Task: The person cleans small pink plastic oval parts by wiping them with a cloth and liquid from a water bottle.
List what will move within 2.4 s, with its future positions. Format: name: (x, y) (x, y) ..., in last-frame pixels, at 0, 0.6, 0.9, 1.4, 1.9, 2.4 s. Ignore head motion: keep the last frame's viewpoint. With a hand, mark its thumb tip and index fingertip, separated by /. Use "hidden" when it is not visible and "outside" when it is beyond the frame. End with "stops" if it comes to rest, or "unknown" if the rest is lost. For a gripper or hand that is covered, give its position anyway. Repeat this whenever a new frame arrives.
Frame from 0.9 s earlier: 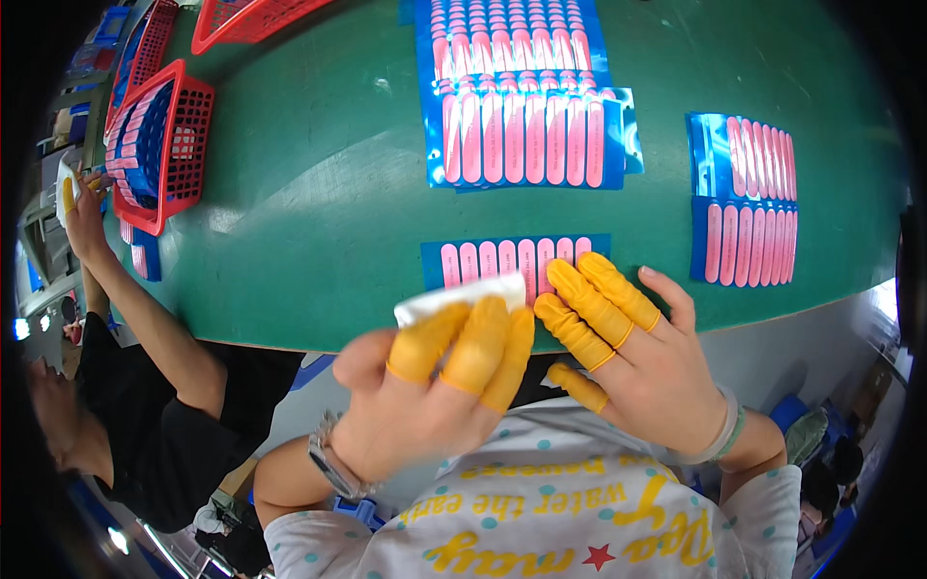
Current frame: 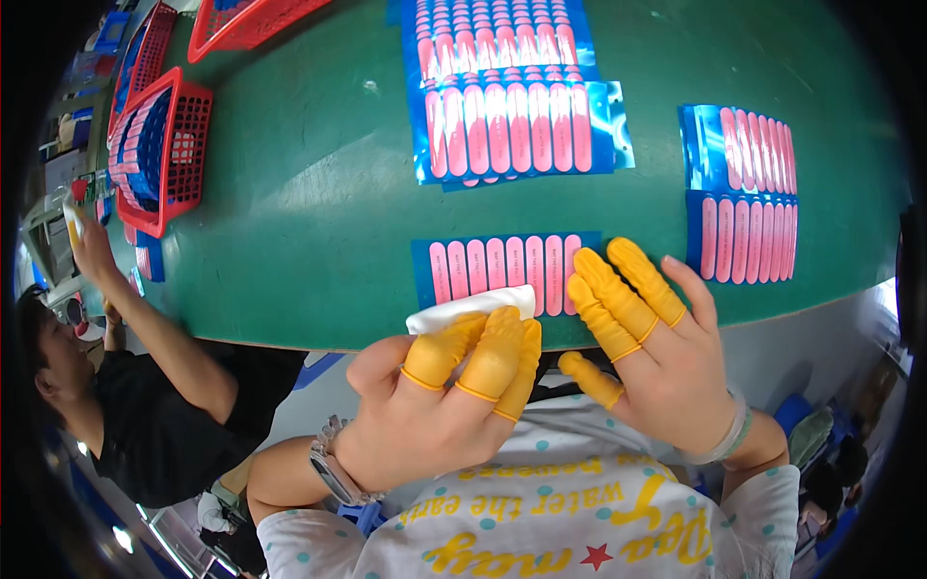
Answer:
white folded cloth: (471, 307) (496, 313) (527, 201) (530, 240) (504, 337) (356, 264)
left hand: (489, 366)/(520, 333) (513, 374)/(534, 339) (526, 318)/(563, 263) (531, 323)/(568, 278) (492, 393)/(528, 373) (339, 296)/(327, 270)
right hand: (582, 363)/(580, 289) (594, 366)/(603, 302) (590, 372)/(602, 312) (587, 371)/(611, 307) (595, 370)/(607, 305) (595, 373)/(573, 331)

